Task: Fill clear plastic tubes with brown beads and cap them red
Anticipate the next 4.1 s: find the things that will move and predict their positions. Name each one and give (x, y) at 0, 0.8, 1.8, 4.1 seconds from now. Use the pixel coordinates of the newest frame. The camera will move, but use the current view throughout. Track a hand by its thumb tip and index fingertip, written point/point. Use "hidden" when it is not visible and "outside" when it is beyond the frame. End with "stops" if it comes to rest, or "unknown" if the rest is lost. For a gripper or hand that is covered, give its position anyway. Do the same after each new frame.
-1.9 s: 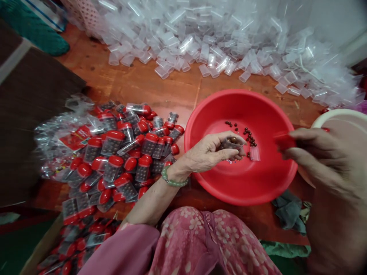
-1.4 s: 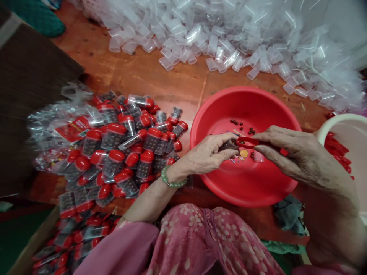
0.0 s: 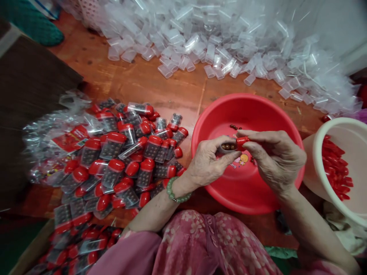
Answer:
red plastic basin: (248, 153) (248, 153) (248, 153) (261, 140)
red cap: (243, 142) (234, 143) (233, 139) hidden
left hand: (249, 154)/(242, 150) (248, 162)/(241, 157) (257, 156)/(241, 157) (233, 158)/(229, 127)
right hand: (243, 148)/(249, 137) (236, 151)/(233, 143) (224, 161)/(229, 129) (272, 161)/(267, 160)

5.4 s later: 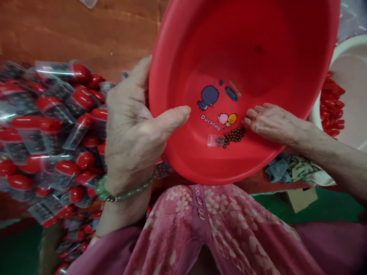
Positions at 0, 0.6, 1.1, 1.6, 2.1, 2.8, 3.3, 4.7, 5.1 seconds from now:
red plastic basin: (242, 76) (251, 80) (242, 79) (236, 91) (223, 101) stops
clear plastic tube: hidden hidden (200, 154) (200, 128) (199, 94) (196, 99) (195, 97) (203, 104) (221, 92)
left hand: (194, 110)/(195, 57) (249, 78)/(211, 40) (194, 92)/(181, 60) (177, 74)/(172, 64) (203, 106)/(198, 65) (213, 103)/(215, 106) (213, 99)/(213, 106) (225, 114)/(220, 107) (224, 108)/(222, 97)
right hand: (251, 123)/(246, 128) (227, 148)/(215, 150) (209, 155)/(192, 155) (206, 136)/(189, 128) (206, 116)/(188, 98) (211, 113)/(221, 104) (208, 114)/(226, 102) (216, 164)/(195, 67) (359, 73)/(348, 60)

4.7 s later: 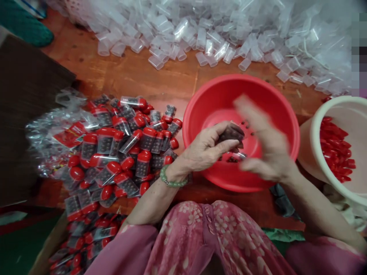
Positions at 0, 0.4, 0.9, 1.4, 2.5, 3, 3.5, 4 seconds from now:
clear plastic tube: (231, 135) (235, 130) (235, 134) (232, 144) (212, 134) (220, 139) (225, 140) (228, 142)
red cap: hidden hidden hidden hidden (238, 142) (237, 141) (234, 128) (230, 131)
left hand: (245, 142)/(240, 137) (243, 138)/(242, 131) (245, 132)/(244, 125) (252, 147)/(244, 140) (234, 137)/(222, 132) (242, 141)/(236, 140) (242, 147)/(240, 143) (242, 148)/(236, 150)
right hand: (237, 175)/(228, 115) (346, 123)/(336, 113) (314, 140)/(320, 147) unknown

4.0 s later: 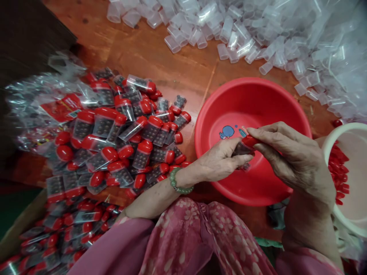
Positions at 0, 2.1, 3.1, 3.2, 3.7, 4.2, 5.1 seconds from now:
red plastic basin: (253, 141) (252, 138) (280, 130) (279, 129) (283, 131) (285, 130) (295, 131)
clear plastic tube: hidden hidden (256, 159) (254, 161) hidden hidden (234, 163)
left hand: (258, 160)/(250, 160) (215, 140)/(211, 126) (215, 156)/(216, 129) (213, 157)/(214, 130) (216, 162)/(218, 132) (230, 161)/(249, 129) (233, 150)/(239, 120)
right hand: (254, 150)/(242, 133) (248, 162)/(247, 162) (256, 164)/(255, 157) (255, 165)/(256, 157) (266, 163)/(262, 160) (258, 164)/(251, 166) (233, 170)/(228, 163)

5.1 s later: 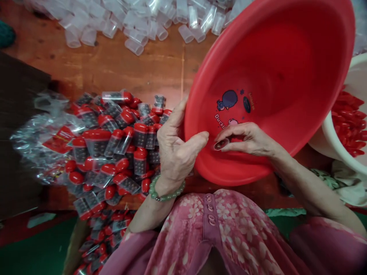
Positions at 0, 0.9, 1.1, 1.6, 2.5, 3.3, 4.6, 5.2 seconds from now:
red plastic basin: (268, 88) (273, 81) (281, 79) (250, 91) (246, 120) stops
clear plastic tube: (222, 144) hidden hidden (213, 140) (204, 97) (203, 97) (200, 107) (204, 103)
left hand: (207, 130)/(200, 97) (252, 105)/(270, 55) (230, 114)/(298, 58) (190, 103)/(192, 78) (205, 109)/(207, 107) (203, 106)/(201, 99) (216, 118)/(216, 106) (212, 112)/(218, 100)
right hand: (220, 150)/(216, 145) (246, 134)/(245, 140) (238, 143)/(234, 147) (213, 147)/(208, 145) (223, 100)/(227, 104) (242, 158)/(236, 160) (211, 103)/(193, 99) (214, 125)/(196, 72)

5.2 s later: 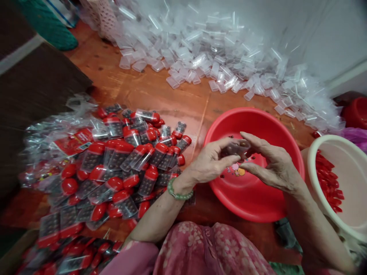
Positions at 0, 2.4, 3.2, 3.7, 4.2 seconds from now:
clear plastic tube: (237, 148) (270, 183) (252, 191) (262, 199) (257, 196)
small bunch of red caps: hidden (354, 172) (274, 201) (274, 191) (273, 197)
left hand: (244, 157)/(249, 149) (285, 209)/(276, 181) (278, 209)/(256, 184) (303, 224)/(270, 197) (284, 209)/(266, 197)
right hand: (239, 165)/(242, 131) (346, 169)/(358, 162) (277, 207)/(281, 202) (277, 200)/(279, 189) (267, 197)/(266, 201)

